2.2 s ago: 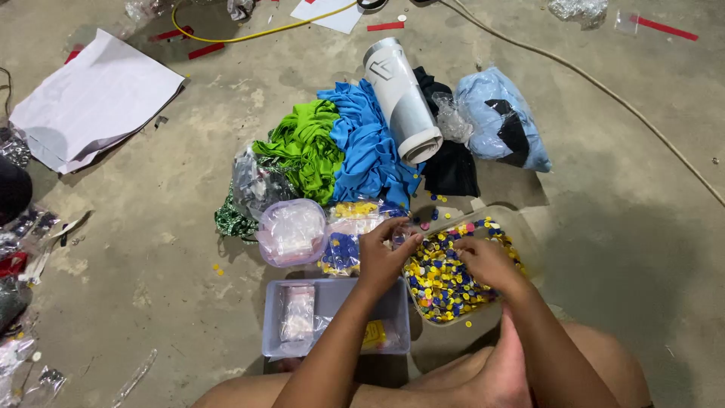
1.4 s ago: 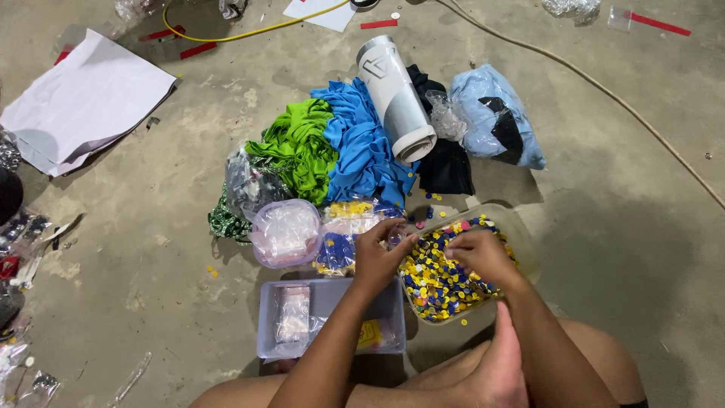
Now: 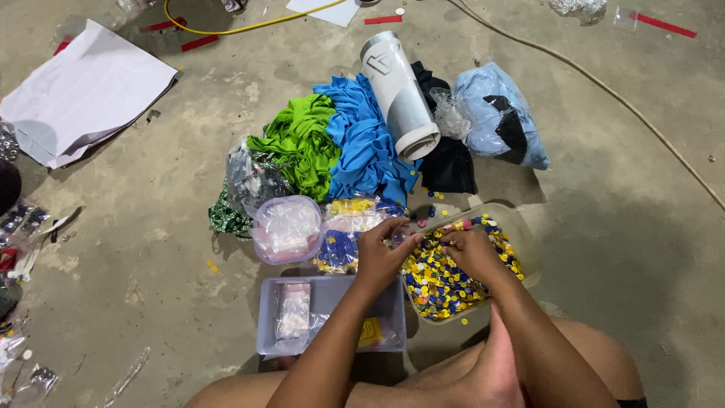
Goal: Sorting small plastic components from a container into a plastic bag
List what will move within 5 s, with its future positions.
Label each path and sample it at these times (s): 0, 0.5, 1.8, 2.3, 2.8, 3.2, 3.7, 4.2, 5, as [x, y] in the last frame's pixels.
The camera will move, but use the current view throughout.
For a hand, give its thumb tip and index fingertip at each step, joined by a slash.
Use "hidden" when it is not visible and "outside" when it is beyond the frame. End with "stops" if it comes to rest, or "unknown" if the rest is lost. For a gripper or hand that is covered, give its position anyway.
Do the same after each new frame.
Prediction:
small clear plastic bag: [401, 235] [403, 236] [402, 237] [405, 238] [413, 244] [414, 244] [427, 259] [432, 256] [418, 246]
small blue plastic button: hidden hidden hidden hidden [460, 238] [458, 239] [439, 253] hidden hidden
left hand: [419, 235]/[409, 220] [420, 238]/[410, 221] [420, 236]/[413, 223] [426, 244]/[414, 224] [433, 249]/[421, 227] [433, 251]/[420, 229] [449, 271]/[441, 241] [454, 268]/[442, 240] [441, 254]/[427, 231]
right hand: [445, 247]/[441, 239] [444, 240]/[442, 241] [451, 259]/[455, 251] [467, 235]/[466, 228] [462, 243]/[460, 236] [461, 246]/[461, 241] [436, 261]/[432, 243] [451, 234]/[434, 222] [485, 238]/[484, 229]

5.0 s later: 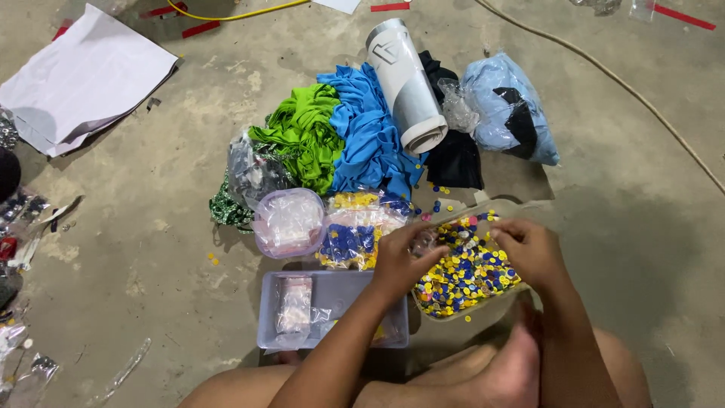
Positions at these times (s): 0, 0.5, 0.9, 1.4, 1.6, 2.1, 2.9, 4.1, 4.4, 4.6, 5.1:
small clear plastic bag: [424, 243] [407, 224] [399, 224] [434, 249] [437, 253] [439, 252] [421, 235] [401, 231] stops
left hand: [448, 251]/[433, 227] [410, 219]/[413, 204] [421, 228]/[405, 202] [444, 264]/[444, 228] [439, 268]/[450, 231] [457, 253]/[461, 245] [430, 231]/[409, 244] [422, 233]/[416, 222] [425, 236]/[419, 226] stops
right hand: [492, 234]/[491, 225] [468, 273]/[462, 261] [468, 251]/[463, 244] [456, 252]/[438, 247] [448, 262]/[433, 266] [459, 253]/[455, 253] [488, 248]/[488, 242] [465, 240]/[471, 247] [450, 241]/[444, 239] [465, 243]/[464, 236] [452, 257]/[446, 251]

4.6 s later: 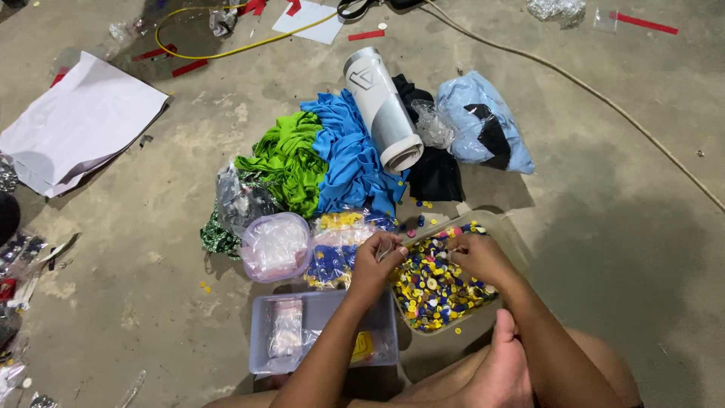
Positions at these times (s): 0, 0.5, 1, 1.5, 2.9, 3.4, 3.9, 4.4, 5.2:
small clear plastic bag: [386, 249] [387, 248] [387, 248] [387, 247] [389, 250] [412, 272] [418, 276] [400, 259] [392, 255]
left hand: [404, 250]/[399, 240] [407, 250]/[401, 241] [406, 249]/[401, 242] [407, 250]/[401, 242] [407, 251]/[403, 244] [436, 284]/[428, 271] [442, 282]/[440, 271] [427, 266]/[415, 258] [413, 251]/[404, 254]
right hand: [449, 254]/[448, 247] [437, 269]/[431, 263] [434, 269]/[431, 263] [445, 260]/[438, 256] [431, 245]/[426, 245] [420, 264]/[415, 258] [431, 274]/[399, 259] [436, 254]/[433, 247] [425, 280]/[424, 270]

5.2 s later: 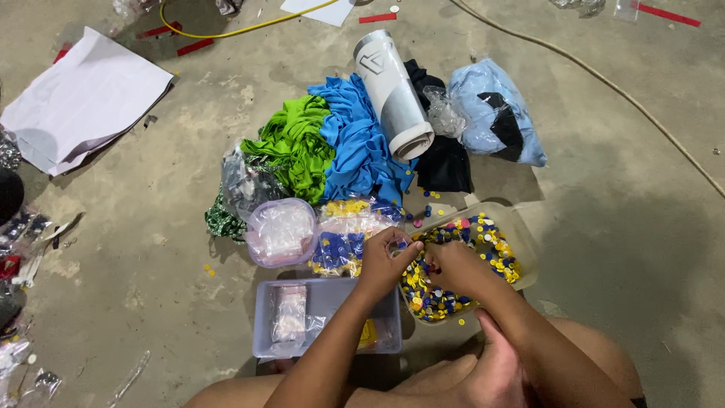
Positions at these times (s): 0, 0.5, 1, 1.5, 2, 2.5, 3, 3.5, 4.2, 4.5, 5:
small clear plastic bag: [400, 246] [410, 252] [419, 258] [392, 241] [393, 241] [409, 253] [397, 243] [397, 242] [400, 246] stops
left hand: [422, 242]/[412, 244] [431, 258]/[421, 252] [430, 272]/[428, 258] [415, 245]/[406, 233] [417, 243]/[405, 233] [435, 270]/[421, 248] [423, 251]/[407, 232] [421, 250]/[406, 231] [422, 254]/[409, 236] [424, 255]/[410, 237] [428, 263]/[414, 241]
right hand: [431, 271]/[430, 262] [439, 249]/[440, 238] [430, 256]/[422, 262] [449, 248]/[442, 247] [440, 269]/[437, 268] [435, 248]/[438, 242] [451, 255]/[447, 253] [440, 259]/[439, 255] [431, 259]/[428, 259] [421, 260]/[428, 263] [436, 234]/[431, 235]

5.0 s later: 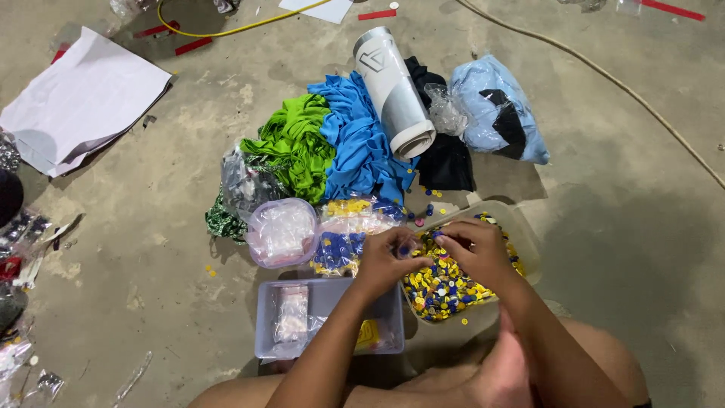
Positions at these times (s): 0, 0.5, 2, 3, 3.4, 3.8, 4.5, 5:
small clear plastic bag: [406, 248] [391, 236] [413, 251] [387, 234] stops
left hand: [431, 262]/[416, 240] [417, 242]/[399, 223] [436, 263]/[424, 242] [409, 237]/[394, 221] [410, 237]/[396, 222] [411, 239]/[398, 225] stops
right hand: [438, 233]/[434, 234] [435, 244]/[429, 238] [427, 251]/[430, 245] [430, 260]/[418, 259] [423, 254]/[415, 252] [425, 254]/[422, 253] [438, 247]/[433, 244] [431, 252]/[430, 253]

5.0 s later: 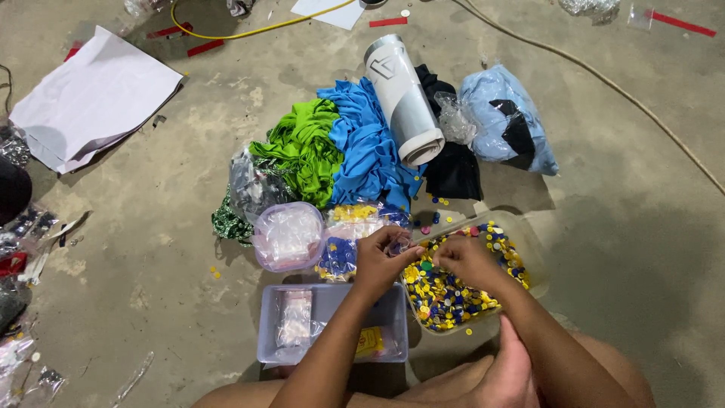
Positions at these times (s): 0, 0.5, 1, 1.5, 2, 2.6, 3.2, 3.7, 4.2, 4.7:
small clear plastic bag: [398, 245] [401, 246] [417, 260] [423, 267] [420, 265] [432, 267] [439, 270] [430, 265] [399, 243] [398, 243]
left hand: [422, 249]/[408, 235] [425, 252]/[411, 237] [439, 271]/[428, 256] [435, 282]/[424, 262] [432, 280]/[421, 257] [449, 280]/[439, 258] [465, 282]/[451, 262] [456, 273]/[441, 255] [426, 243]/[410, 229] [423, 243]/[408, 230]
right hand: [436, 260]/[436, 261] [443, 256]/[439, 258] [427, 265]/[453, 280] [434, 280]/[432, 274] [439, 255]/[433, 254] [461, 249]/[449, 240] [450, 250]/[434, 243] [472, 244]/[461, 236] [447, 280]/[452, 275] [462, 254]/[464, 251]

